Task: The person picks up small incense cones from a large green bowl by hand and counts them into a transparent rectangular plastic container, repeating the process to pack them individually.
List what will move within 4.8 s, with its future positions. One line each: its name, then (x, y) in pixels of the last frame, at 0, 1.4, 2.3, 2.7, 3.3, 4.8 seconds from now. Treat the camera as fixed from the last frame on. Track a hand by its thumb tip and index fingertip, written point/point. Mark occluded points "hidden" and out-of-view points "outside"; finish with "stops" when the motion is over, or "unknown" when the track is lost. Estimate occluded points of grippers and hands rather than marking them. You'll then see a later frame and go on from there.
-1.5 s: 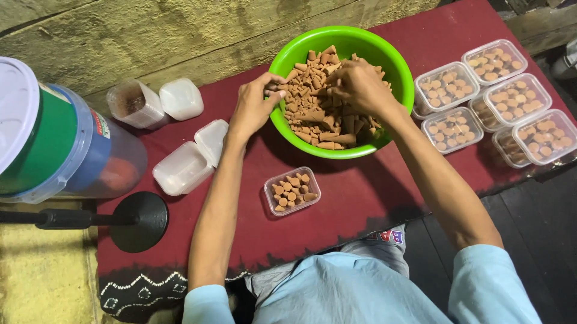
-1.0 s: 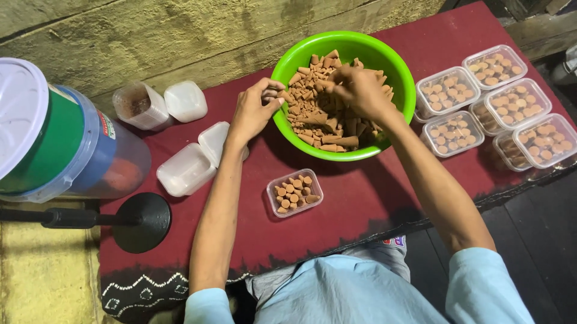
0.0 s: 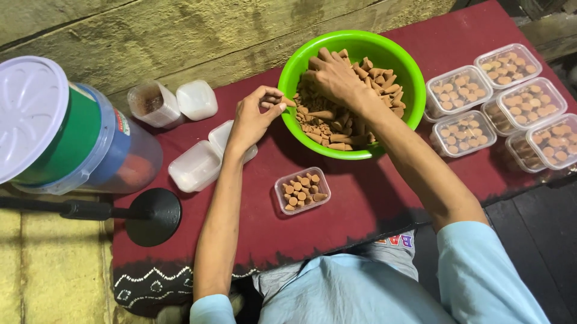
small brown incense cone: (288, 103) (310, 180) hidden hidden hidden hidden
left hand: (284, 105)/(283, 98) (307, 193)/(311, 180) (310, 197)/(309, 191) (311, 196)/(310, 190) (311, 196)/(313, 188) (313, 194)/(319, 190)
right hand: (316, 77)/(307, 74) (328, 194)/(326, 184) (318, 192)/(323, 190) (322, 195)/(320, 194) (325, 195)/(331, 193) (331, 206)/(321, 199)

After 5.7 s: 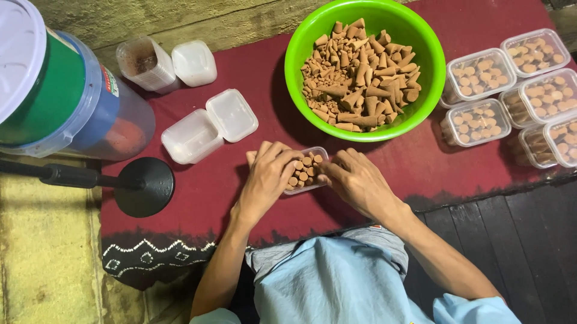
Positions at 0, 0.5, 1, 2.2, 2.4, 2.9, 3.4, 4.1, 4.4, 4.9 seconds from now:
left hand: (295, 165)/(303, 159) (304, 173)/(301, 170) (299, 177)/(296, 167) (288, 178)/(289, 172) (289, 176)/(290, 171) (296, 144)/(296, 142) (362, 127)/(354, 85) (316, 94)/(324, 85) (311, 85)/(318, 79) (314, 106)/(314, 102)
right hand: (323, 178)/(323, 170) (318, 162)/(322, 165) (320, 164)/(324, 164) (306, 175)/(309, 169) (304, 173)/(307, 169) (376, 120)/(378, 117) (368, 95)/(383, 87) (378, 102)/(378, 98) (343, 121)/(341, 109) (342, 122)/(340, 114)

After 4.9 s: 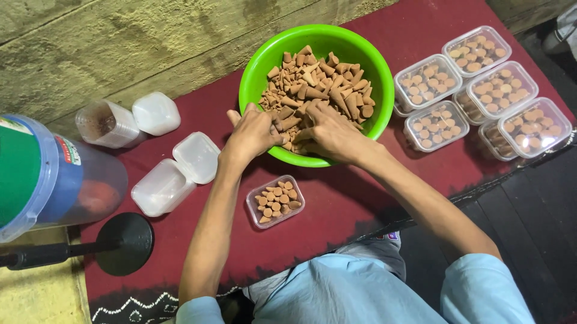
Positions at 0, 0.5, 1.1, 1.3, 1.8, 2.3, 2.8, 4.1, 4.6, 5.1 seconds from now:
small brown incense cone: hidden (340, 97) (340, 99) (341, 99) (342, 97) (343, 96) (344, 97) (344, 96) (338, 103) (334, 108)
small brown incense cone: hidden hidden hidden hidden hidden hidden hidden (306, 90) (294, 92) (296, 89)
left hand: (276, 139)/(275, 135) (283, 130)/(286, 128) (279, 77)/(310, 47) (278, 76)/(310, 48) (297, 87)/(310, 72) (275, 86)/(284, 63) (304, 104)/(306, 88) (302, 87)/(306, 85) (289, 97)/(293, 90) (298, 95)/(301, 90)
right hand: (304, 151)/(300, 144) (342, 108)/(342, 95) (340, 104)/(348, 95) (339, 103)/(347, 97) (343, 105)/(346, 95) (342, 103)/(346, 93) (343, 103)/(348, 92) (343, 103)/(346, 92) (342, 110)/(344, 96) (341, 108)/(344, 98)

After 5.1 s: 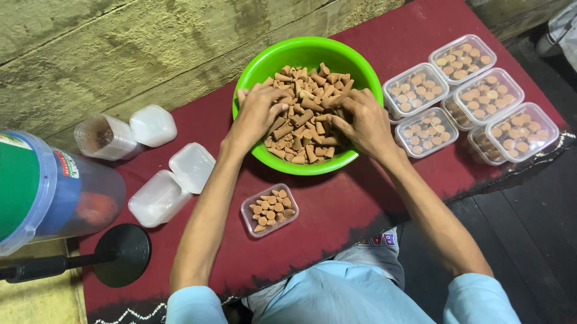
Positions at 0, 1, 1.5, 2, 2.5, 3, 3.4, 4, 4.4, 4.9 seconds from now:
small brown incense cone: (286, 101) (261, 223) hidden hidden hidden hidden hidden hidden hidden hidden
left hand: (288, 106)/(290, 102) (255, 236)/(260, 222) (257, 238)/(258, 235) (255, 235)/(256, 229) (258, 227)/(257, 225) (258, 231)/(257, 230) (262, 229)/(257, 225) (249, 241)/(256, 232) (253, 230)/(254, 224) (253, 226)/(250, 218)
right hand: (331, 118)/(333, 108) (272, 164)/(277, 154) (274, 229)/(267, 221) (273, 227)/(268, 224) (270, 228)/(270, 223) (267, 229)/(265, 224) (269, 228)/(268, 223) (268, 223)/(258, 222) stops

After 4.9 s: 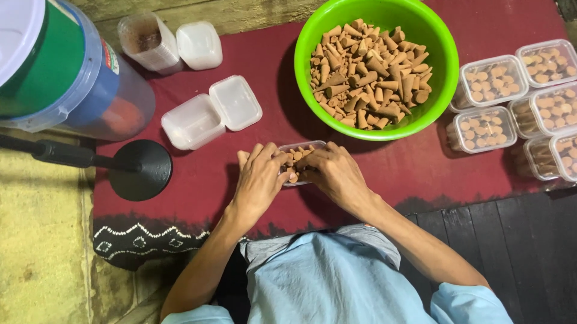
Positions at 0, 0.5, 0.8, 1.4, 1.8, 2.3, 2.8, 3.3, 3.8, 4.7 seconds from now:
left hand: (290, 176)/(289, 167) (276, 175)/(278, 169) (280, 177)/(276, 176) (283, 170)/(276, 171) (282, 175)/(281, 171) (285, 176)/(281, 171) (286, 177)/(282, 164) (279, 175)/(278, 168) (282, 167)/(282, 169) (285, 170)/(288, 168)
right hand: (303, 177)/(302, 169) (301, 179)/(299, 170) (299, 176)/(297, 170) (296, 174)/(294, 172) (296, 167)/(299, 168) (295, 167)/(299, 150) (296, 165)/(299, 154) (301, 177)/(306, 170) (293, 176)/(295, 170) (298, 167)/(296, 162)

